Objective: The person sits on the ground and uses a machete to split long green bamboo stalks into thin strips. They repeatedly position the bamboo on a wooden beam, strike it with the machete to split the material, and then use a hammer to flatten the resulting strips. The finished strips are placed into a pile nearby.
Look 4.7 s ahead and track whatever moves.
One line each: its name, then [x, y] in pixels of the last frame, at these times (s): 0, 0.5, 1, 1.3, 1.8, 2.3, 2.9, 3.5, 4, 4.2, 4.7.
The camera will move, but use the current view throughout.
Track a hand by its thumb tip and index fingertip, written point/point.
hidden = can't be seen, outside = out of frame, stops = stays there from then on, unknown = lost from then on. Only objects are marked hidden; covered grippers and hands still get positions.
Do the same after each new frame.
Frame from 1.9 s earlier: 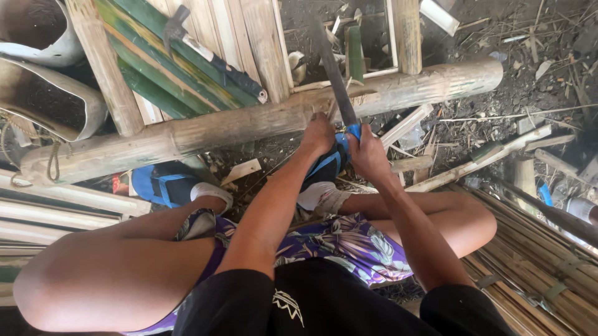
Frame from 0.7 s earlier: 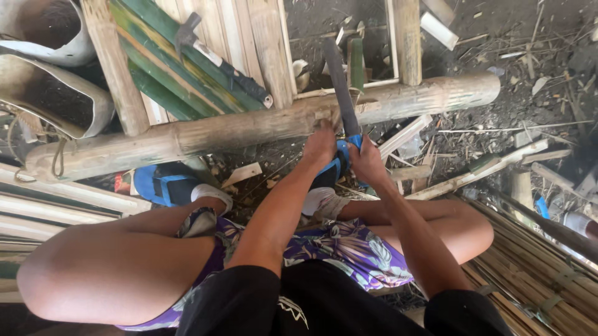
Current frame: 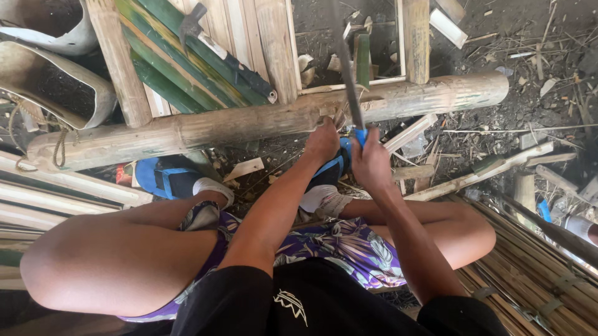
machete with blue handle: [349, 84] [340, 98] [341, 101] [333, 73] [285, 70] stops
claw hammer: [225, 57] [225, 57] [225, 57] [225, 57] [225, 57] [225, 57] [225, 57] [249, 128] [223, 137] [216, 139] [214, 131]
short pale bamboo piece: [337, 115] [335, 121] [321, 126] [203, 113] [162, 113] [155, 105] [165, 106] [162, 105] [172, 109] stops
left hand: [336, 133]/[327, 126] [330, 134]/[325, 126] [316, 140]/[311, 116] [202, 126]/[196, 101] [153, 120]/[159, 98] [93, 106]/[97, 105] [97, 106]/[99, 100] [149, 110]/[152, 105] [170, 116]/[167, 111] [169, 115]/[168, 109] [162, 118]/[164, 102]
right hand: [355, 141]/[367, 133] [348, 137]/[360, 134] [349, 130]/[362, 127] [329, 111]/[340, 92] [191, 124]/[186, 104] [159, 121]/[150, 96] [210, 79]/[211, 52] [248, 143]/[252, 138] [224, 152]/[226, 147] [217, 149]/[221, 145] [214, 146]/[218, 143]

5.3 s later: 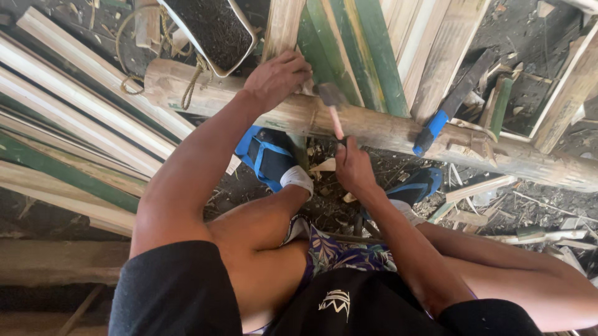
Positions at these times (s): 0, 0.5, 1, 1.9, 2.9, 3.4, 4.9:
claw hammer: [338, 131] [354, 124] [338, 132] [353, 133] [325, 107] [349, 112] [344, 126]
left hand: [296, 89]/[308, 80] [295, 89]/[308, 79] [297, 89]/[309, 77] [225, 49]/[226, 48] [295, 67]/[296, 62] [305, 88]/[294, 46] [228, 46]/[228, 34]
right hand: [345, 148]/[349, 143] [350, 148]/[352, 146] [342, 146]/[347, 140] [350, 148]/[353, 148] [329, 125]/[330, 126] [337, 124]/[334, 125] [345, 140]/[348, 143]

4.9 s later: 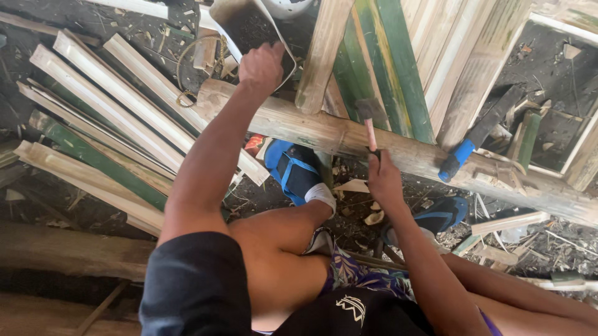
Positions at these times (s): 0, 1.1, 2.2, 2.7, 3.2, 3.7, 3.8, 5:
claw hammer: [372, 142] [376, 133] [392, 116] [368, 136] [379, 136] [356, 106] [344, 109] [331, 94]
long green bamboo slat: [101, 161] [101, 161] [101, 161] [101, 161] [101, 161] [101, 161] [101, 161] [159, 170]
left hand: [272, 63]/[274, 53] [343, 113]/[343, 107] [325, 106]/[334, 100] [324, 106]/[334, 99] [322, 112]/[332, 104] [305, 112]/[312, 95] [275, 111]/[277, 104] [160, 200]/[159, 183]
right hand: [372, 155]/[374, 158] [382, 158]/[387, 126] [390, 148]/[400, 116] [375, 153]/[377, 124] [376, 160]/[382, 138] [350, 126]/[356, 111] [345, 129]/[351, 110] [340, 164]/[339, 148]

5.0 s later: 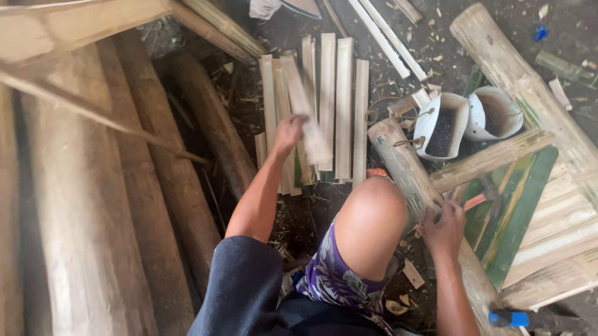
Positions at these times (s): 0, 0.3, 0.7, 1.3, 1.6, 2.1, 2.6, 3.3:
machete with blue handle: [540, 321] [540, 321] [540, 321] [540, 321] [540, 321] [540, 299] outside outside
long green bamboo slat: [304, 110] [453, 41] [487, 108] [491, 189] [485, 215] [503, 199] [477, 301] [469, 330]
left hand: [299, 122]/[305, 114] [435, 85]/[426, 63] [493, 83]/[497, 83] [500, 178]/[496, 156] [500, 206]/[504, 191] [540, 189]/[532, 176] [513, 323]/[493, 310] outside/[477, 332]
right hand: [429, 209]/[438, 199] [443, 203]/[458, 185] [461, 227]/[503, 211] [495, 264]/[511, 259] [514, 287]/[533, 296] [514, 293]/[538, 309] outside outside

